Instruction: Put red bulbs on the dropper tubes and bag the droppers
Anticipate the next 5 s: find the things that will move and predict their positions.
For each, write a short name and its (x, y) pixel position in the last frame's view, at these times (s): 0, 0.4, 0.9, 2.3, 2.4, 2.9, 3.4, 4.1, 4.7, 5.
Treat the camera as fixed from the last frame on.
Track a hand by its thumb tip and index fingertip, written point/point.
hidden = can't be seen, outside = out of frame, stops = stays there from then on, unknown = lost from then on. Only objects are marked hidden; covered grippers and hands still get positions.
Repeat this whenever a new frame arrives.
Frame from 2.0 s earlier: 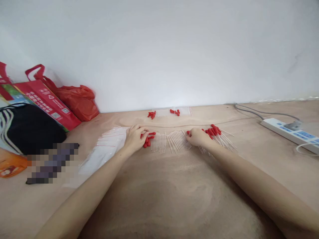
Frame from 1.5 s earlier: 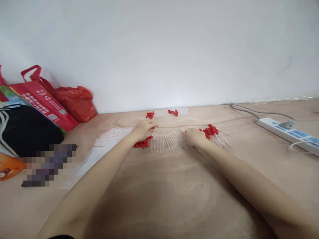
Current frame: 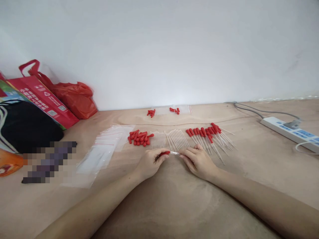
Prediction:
red rubber bulb: (165, 153) (165, 156) (167, 160) (203, 131) (203, 131) (203, 131) (203, 131) hidden hidden hidden
clear dropper tube: (177, 153) (176, 156) (175, 159) (207, 142) (207, 142) (207, 143) (207, 143) hidden hidden hidden
red rubber bulb: (151, 135) (151, 135) (151, 135) (151, 135) (151, 135) (151, 135) (151, 135) (151, 135) (153, 131) (165, 152)
left hand: (168, 156)/(171, 153) (168, 156)/(171, 157) (170, 161)/(171, 162) (166, 155)/(168, 152) (166, 156)/(168, 152) (165, 155)/(166, 152) (161, 150)/(162, 149) (153, 139)/(151, 137) (157, 132)/(157, 132) (170, 156)/(170, 153)
right hand: (183, 157)/(179, 156) (182, 158)/(177, 157) (184, 160)/(180, 161) (198, 139)/(199, 136) (202, 141)/(206, 135) (221, 159)/(221, 148) (218, 150)/(226, 151) (195, 137)/(199, 140) (185, 139)/(185, 138) (184, 134)/(188, 137)

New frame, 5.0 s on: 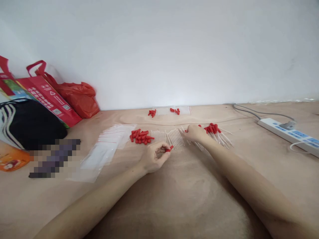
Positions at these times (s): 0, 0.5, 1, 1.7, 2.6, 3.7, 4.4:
red rubber bulb: (166, 149) (166, 150) (167, 150) (169, 154) (170, 157) (212, 127) hidden
clear dropper tube: (185, 132) (177, 147) (176, 149) (177, 153) (177, 157) (217, 137) hidden
left hand: (171, 153)/(171, 151) (166, 153)/(170, 149) (168, 152)/(170, 149) (169, 154)/(171, 155) (172, 158)/(172, 158) (153, 138)/(154, 136) (152, 132)/(153, 133)
right hand: (184, 133)/(188, 136) (189, 151)/(178, 147) (184, 152)/(178, 150) (183, 153)/(179, 154) (182, 156)/(181, 159) (210, 134)/(211, 131) (185, 134)/(187, 135)

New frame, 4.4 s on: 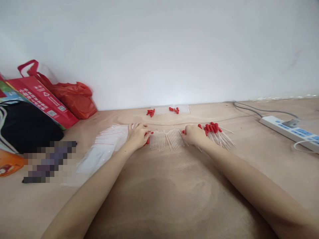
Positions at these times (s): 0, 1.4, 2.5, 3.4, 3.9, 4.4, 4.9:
red rubber bulb: (151, 133) (166, 153) (168, 157) (169, 159) (170, 160) (207, 124) hidden
clear dropper tube: hidden (191, 122) (176, 156) (176, 159) (177, 160) (213, 133) hidden
left hand: (150, 132)/(151, 133) (169, 155)/(168, 153) (170, 157)/(171, 158) (171, 161)/(171, 162) (173, 162)/(173, 163) (150, 137)/(151, 135) (147, 136)/(147, 137)
right hand: (184, 134)/(186, 135) (192, 130)/(194, 131) (183, 157)/(182, 159) (180, 158)/(180, 162) (179, 162)/(181, 165) (211, 131)/(211, 129) (192, 137)/(197, 139)

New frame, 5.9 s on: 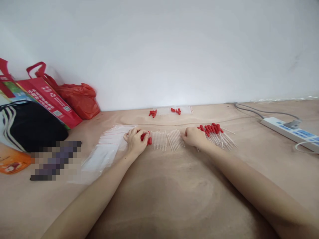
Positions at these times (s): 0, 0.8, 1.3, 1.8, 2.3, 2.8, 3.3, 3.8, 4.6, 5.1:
red rubber bulb: hidden (148, 134) (172, 160) (172, 152) (174, 155) (173, 158) (172, 159) (172, 158) (209, 127) hidden
clear dropper tube: hidden (181, 132) (183, 143) (182, 153) (181, 155) (181, 158) (180, 159) (179, 157) (214, 138) hidden
left hand: (147, 134)/(147, 134) (149, 137)/(149, 138) (170, 162)/(174, 160) (173, 154)/(174, 154) (174, 155)/(176, 157) (175, 158)/(175, 161) (175, 160)/(175, 162) (176, 159)/(175, 160) (166, 149)/(166, 148) (146, 133)/(145, 132)
right hand: (184, 136)/(186, 137) (182, 136)/(184, 138) (194, 150)/(184, 146) (188, 156)/(183, 155) (188, 157)/(182, 156) (189, 157)/(184, 159) (188, 159)/(184, 162) (182, 159)/(181, 161) (209, 134)/(209, 133) (185, 137)/(186, 138)

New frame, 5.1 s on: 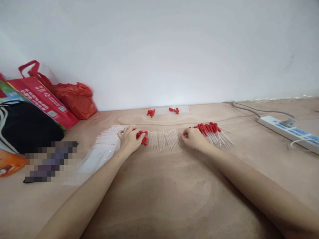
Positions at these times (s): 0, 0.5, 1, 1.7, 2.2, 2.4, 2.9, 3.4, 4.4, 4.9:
red rubber bulb: hidden hidden (137, 132) (170, 152) (172, 156) (173, 159) (171, 160) (175, 160) (209, 127) hidden
clear dropper tube: hidden (175, 133) (180, 137) (180, 152) (180, 155) (180, 158) (180, 159) (179, 160) (214, 138) hidden
left hand: (143, 133)/(142, 132) (138, 132)/(141, 132) (139, 133)/(139, 134) (172, 154)/(174, 153) (173, 156)/(173, 158) (174, 158)/(174, 161) (175, 161)/(174, 163) (175, 161)/(176, 162) (167, 151)/(168, 143) (148, 123)/(145, 123)
right hand: (183, 137)/(184, 138) (176, 136)/(178, 137) (184, 141)/(185, 144) (186, 153)/(181, 153) (185, 157)/(180, 156) (185, 157)/(181, 158) (185, 160)/(183, 161) (181, 161)/(181, 164) (210, 132)/(209, 133) (185, 134)/(186, 135)

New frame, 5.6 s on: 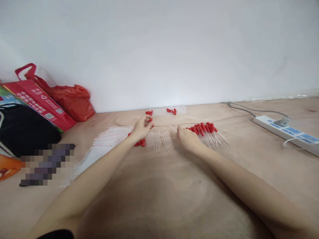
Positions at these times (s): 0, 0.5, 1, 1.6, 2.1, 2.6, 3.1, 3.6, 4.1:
red rubber bulb: (150, 120) (166, 158) (166, 158) (168, 166) (168, 168) (167, 167) (207, 123) (208, 127) hidden
clear dropper tube: (174, 129) (179, 153) (176, 156) (177, 165) (176, 167) (176, 165) (215, 133) (215, 137) hidden
left hand: (152, 124)/(153, 121) (171, 163)/(164, 159) (170, 161)/(171, 159) (170, 166)/(172, 168) (172, 169)/(173, 171) (172, 167)/(172, 169) (167, 161)/(169, 154) (167, 162)/(169, 160) (140, 137)/(139, 137)
right hand: (178, 134)/(178, 134) (186, 155)/(181, 155) (182, 160)/(178, 159) (182, 165)/(179, 166) (181, 167)/(180, 171) (179, 167)/(177, 168) (210, 131)/(209, 131) (209, 132)/(210, 134) (180, 139)/(180, 141)

